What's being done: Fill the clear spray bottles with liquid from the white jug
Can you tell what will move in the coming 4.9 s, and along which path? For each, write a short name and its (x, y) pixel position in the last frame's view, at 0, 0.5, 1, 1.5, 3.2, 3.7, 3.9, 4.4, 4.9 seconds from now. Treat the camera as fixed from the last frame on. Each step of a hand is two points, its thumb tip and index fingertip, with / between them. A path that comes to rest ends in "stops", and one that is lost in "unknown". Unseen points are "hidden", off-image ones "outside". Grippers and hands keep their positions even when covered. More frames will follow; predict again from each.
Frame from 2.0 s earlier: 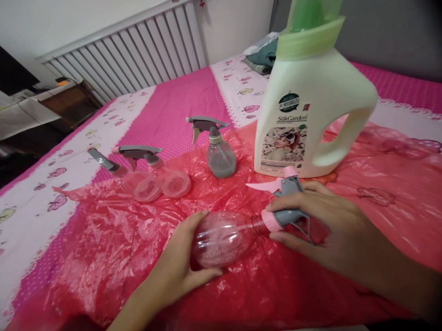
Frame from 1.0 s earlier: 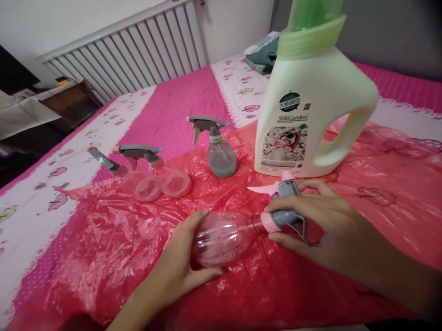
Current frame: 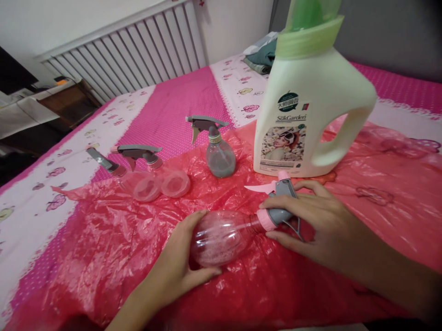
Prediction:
clear plastic spray bottle body: (220, 238) (220, 238) (207, 239) (193, 240) hidden outside (120, 281) (194, 240) (183, 264)
grey and pink spray head with tube: (280, 204) (280, 203) (324, 175) (329, 173) (274, 205) (277, 202) (274, 205) (279, 208) (282, 220)
left hand: (213, 263)/(202, 214) (213, 261)/(203, 213) (207, 254)/(198, 212) (197, 251)/(190, 212) unknown
right hand: (266, 224)/(264, 211) (265, 226)/(262, 213) (296, 196)/(293, 178) (296, 180)/(297, 170) (259, 204)/(260, 198) (259, 196)/(261, 196) (258, 202)/(260, 197) (270, 200)/(269, 178) (321, 158)/(318, 142)

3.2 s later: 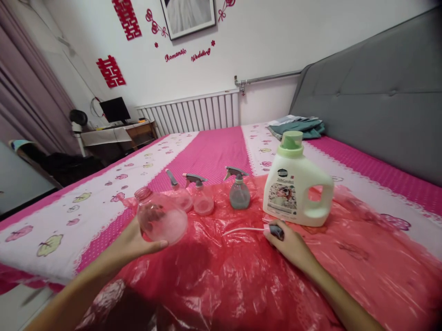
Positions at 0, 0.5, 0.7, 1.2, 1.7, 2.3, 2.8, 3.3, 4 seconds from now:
clear plastic spray bottle body: hidden (151, 229) (193, 230) (219, 237) stops
white detergent jug: (295, 188) (295, 188) (295, 188) (295, 188) (295, 188) (290, 189) (318, 182) (339, 237) (327, 239)
translucent jug cap: (292, 141) (292, 141) (292, 141) (292, 141) (292, 141) (289, 141) (325, 124) (293, 179) hidden
right hand: (265, 231)/(267, 229) (266, 225)/(269, 229) (265, 230)/(268, 230) (274, 229)/(277, 217) (303, 204)/(308, 196) (312, 188)/(312, 185) (349, 182)/(348, 189) (362, 206)/(355, 211) (348, 211)/(337, 209)

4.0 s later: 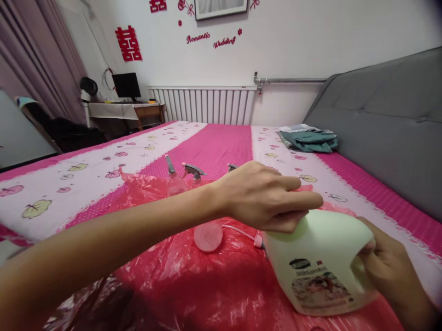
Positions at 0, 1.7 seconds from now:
left hand: (297, 202)/(295, 207) (281, 180)/(248, 189)
right hand: (350, 237)/(335, 231) (343, 242)/(338, 236)

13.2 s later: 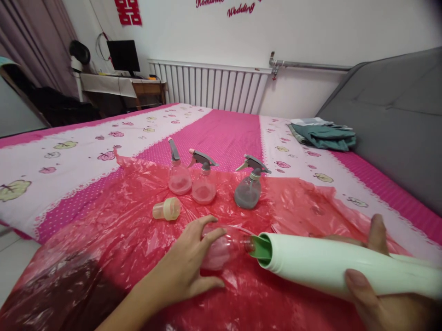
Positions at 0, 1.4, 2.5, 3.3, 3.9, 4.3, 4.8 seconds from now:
clear plastic spray bottle body: (222, 249) (221, 243) (233, 228) (249, 225) (257, 227) (268, 227) (274, 228)
white detergent jug: (342, 268) (346, 266) hidden (375, 269) (377, 270) stops
left hand: (222, 278)/(226, 234) (198, 256)/(222, 233) (202, 235)/(242, 218) (208, 227)/(260, 214) (219, 226)/(277, 215) (233, 216)/(295, 215) (245, 217)/(307, 220)

